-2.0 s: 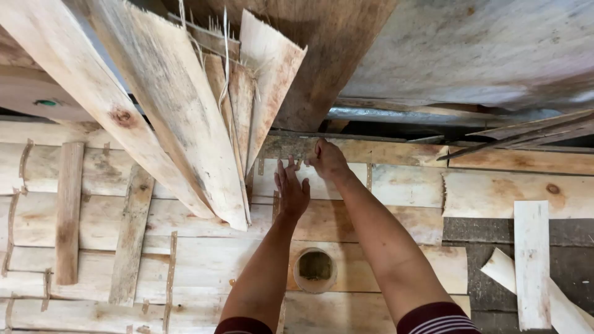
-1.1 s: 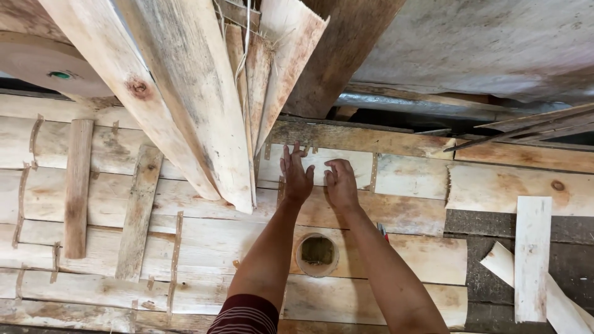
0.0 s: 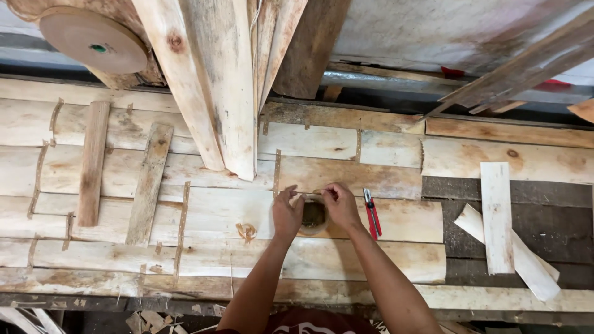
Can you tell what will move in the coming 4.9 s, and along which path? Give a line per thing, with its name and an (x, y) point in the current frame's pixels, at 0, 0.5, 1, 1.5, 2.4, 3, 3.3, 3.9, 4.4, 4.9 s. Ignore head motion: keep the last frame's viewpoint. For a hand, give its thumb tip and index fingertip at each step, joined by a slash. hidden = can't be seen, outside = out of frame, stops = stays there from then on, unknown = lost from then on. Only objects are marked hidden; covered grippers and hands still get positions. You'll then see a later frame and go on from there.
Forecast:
small round plastic bowl with sponge: (313, 215) (308, 220) (300, 229) (304, 229) stops
short brown paper tape piece: (308, 193) (305, 212) (303, 222) (307, 214) (293, 198) (289, 185) (276, 168) (264, 163) stops
left hand: (302, 196)/(295, 186) (298, 222)/(293, 213) (285, 230)/(278, 222) (273, 214)/(269, 204) (290, 198)/(290, 199) (278, 196)/(270, 189) (275, 193)/(267, 178) stops
right hand: (322, 191)/(324, 191) (313, 217)/(315, 213) (304, 225)/(307, 218) (312, 213)/(314, 211) (298, 194)/(298, 194) (296, 182)/(296, 183) (280, 165)/(282, 165) (268, 154)/(267, 160) (267, 158)/(267, 159) (267, 160)/(267, 159)

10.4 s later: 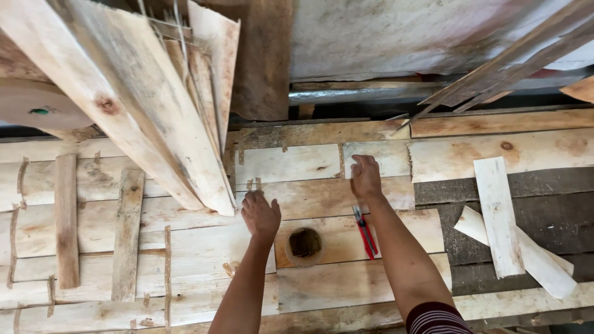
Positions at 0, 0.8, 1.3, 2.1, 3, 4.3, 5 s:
left hand: (275, 201)/(257, 195) (333, 173)/(329, 154) (333, 172)/(326, 154) (328, 177)/(331, 152) (330, 176)/(331, 151) (336, 184)/(329, 153) (330, 185)/(325, 157)
right hand: (356, 164)/(355, 156) (352, 157)/(354, 156) (333, 148)/(352, 153) (332, 146)/(352, 153) (329, 140)/(350, 152) (337, 181)/(349, 163) (342, 186)/(350, 159)

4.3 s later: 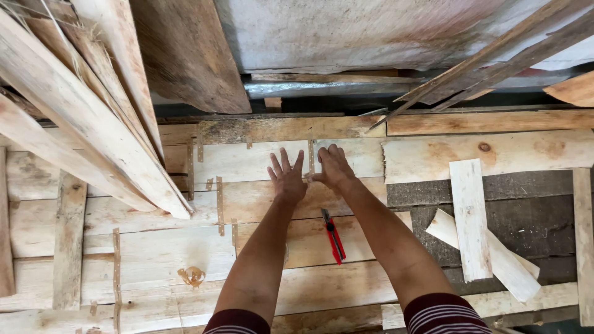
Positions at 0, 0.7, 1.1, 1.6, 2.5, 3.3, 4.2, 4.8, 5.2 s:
red utility knife: (333, 237) (333, 237) (333, 237) (333, 237) (303, 222) (304, 240) stops
left hand: (307, 184)/(301, 150) (302, 185)/(297, 154) (311, 191)/(300, 171) (240, 213)/(240, 202) (214, 286)/(207, 283) (217, 285)/(213, 279) (222, 287)/(212, 280) (212, 288)/(207, 283) (191, 285)/(181, 272)
right hand: (308, 181)/(322, 162) (313, 187)/(324, 157) (314, 180)/(321, 159) (310, 183)/(311, 168) (296, 230)/(303, 223) (242, 292)/(251, 282) (246, 291)/(253, 283) (245, 290)/(252, 282) (243, 284)/(253, 284)

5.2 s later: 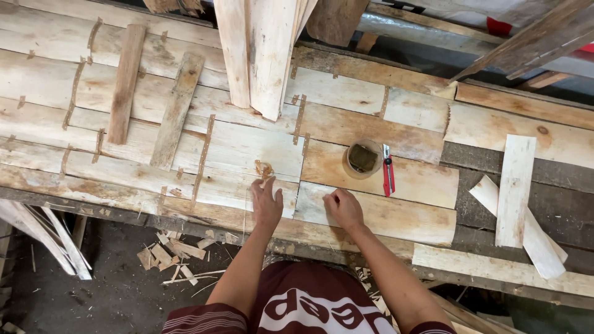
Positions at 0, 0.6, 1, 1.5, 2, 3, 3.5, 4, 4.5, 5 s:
small round plastic bowl with sponge: (362, 159) (362, 159) (362, 159) (362, 159) (359, 162) (378, 167) stops
red utility knife: (388, 171) (393, 171) (391, 171) (413, 180) (427, 185) stops
long brown paper tape strip: (264, 169) (268, 164) (307, 186) (323, 191) (322, 189) (340, 184) (348, 192) (353, 184) (379, 174) (376, 165)
left hand: (279, 191)/(272, 178) (280, 187)/(270, 171) (312, 191)/(310, 188) (329, 193)/(323, 192) (330, 194)/(328, 180) (337, 194)/(343, 200) (345, 200)/(348, 213) (350, 202)/(354, 214) (361, 187)/(368, 185) (380, 167)/(378, 166)
right hand: (326, 196)/(333, 200) (378, 186)/(387, 182) (383, 185)/(395, 181) (404, 193)/(416, 189) (362, 169)/(371, 159) (344, 197)/(337, 193) (348, 190)/(345, 192) (353, 188)/(351, 190) (403, 161)/(402, 165) (397, 159)/(406, 158)

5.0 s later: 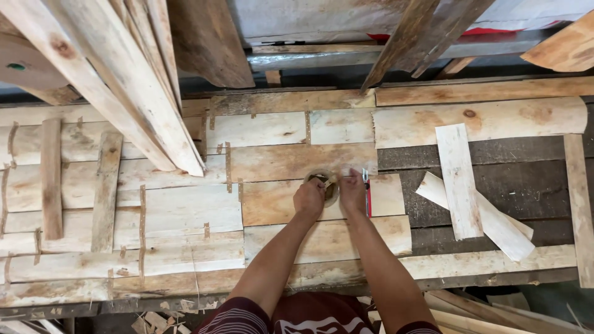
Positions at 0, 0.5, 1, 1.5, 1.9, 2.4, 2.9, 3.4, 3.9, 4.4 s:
long brown paper tape strip: (327, 182) (325, 182) (324, 181) (322, 192) (314, 210) (305, 217) (308, 215) (309, 215) (309, 219) (293, 230)
left hand: (322, 188)/(321, 187) (321, 191)/(320, 178) (322, 192)/(313, 180) (314, 206)/(305, 186) (300, 227)/(293, 211) (283, 246)/(280, 233) (285, 247)/(284, 237) (286, 247)/(286, 238) (286, 249)/(287, 243) (274, 262)/(274, 260)
right hand: (341, 173)/(351, 169) (324, 187)/(340, 175) (319, 189)/(340, 180) (325, 187)/(341, 182) (324, 188)/(339, 186) (327, 182)/(343, 182) (330, 177)/(341, 177) (330, 177)/(344, 170) (334, 177)/(337, 177) (319, 184)/(319, 184)

